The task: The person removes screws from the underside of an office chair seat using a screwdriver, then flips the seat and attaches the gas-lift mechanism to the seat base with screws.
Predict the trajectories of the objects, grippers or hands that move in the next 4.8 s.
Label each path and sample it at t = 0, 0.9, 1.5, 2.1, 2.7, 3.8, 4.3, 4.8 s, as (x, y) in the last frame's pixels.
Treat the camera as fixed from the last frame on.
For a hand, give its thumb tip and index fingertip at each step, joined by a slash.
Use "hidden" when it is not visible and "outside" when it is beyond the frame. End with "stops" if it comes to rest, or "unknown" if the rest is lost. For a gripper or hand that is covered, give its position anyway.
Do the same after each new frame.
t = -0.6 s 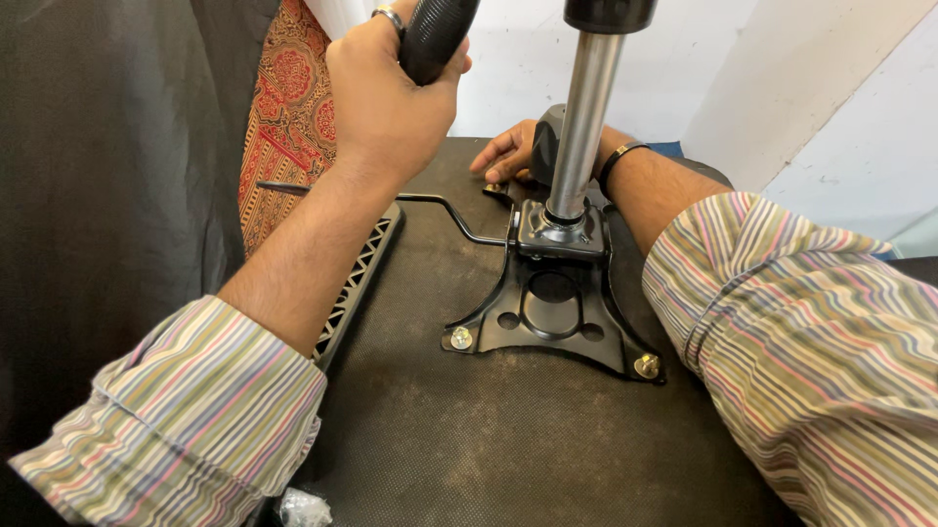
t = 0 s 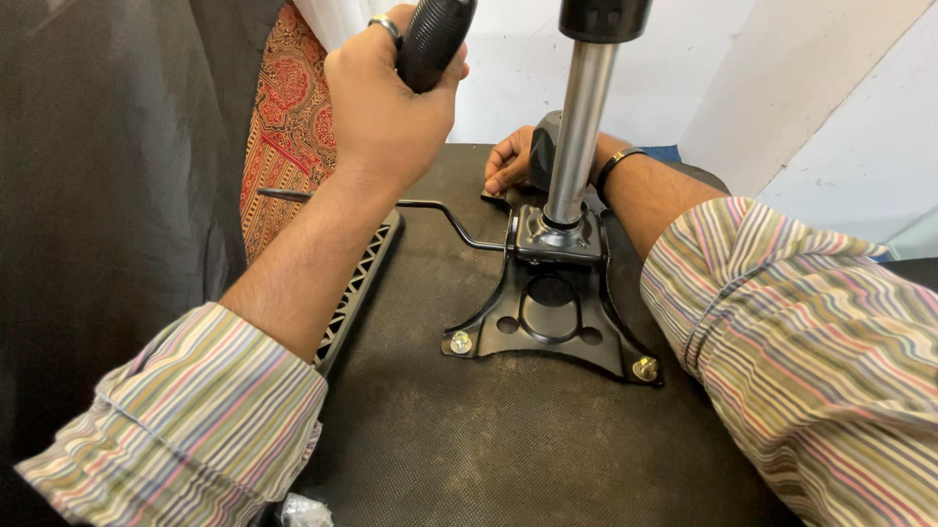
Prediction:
black-handled screwdriver: (429, 47) (415, 35) (462, 105) (619, 214) (563, 58) (731, 74) (691, 54) (658, 37)
left hand: (458, 47)/(451, 34) (477, 16)/(427, 57) (518, 148)/(467, 127) (695, 345)/(642, 210) (485, 1)/(570, 14) (532, 41)/(530, 47) (545, 83)/(575, 136) (551, 82)/(577, 135)
right hand: (488, 188)/(488, 188) (495, 188)/(492, 185) (502, 172)/(500, 170) (601, 80)/(621, 86) (656, 87)/(618, 101) outside/(751, 1) unknown

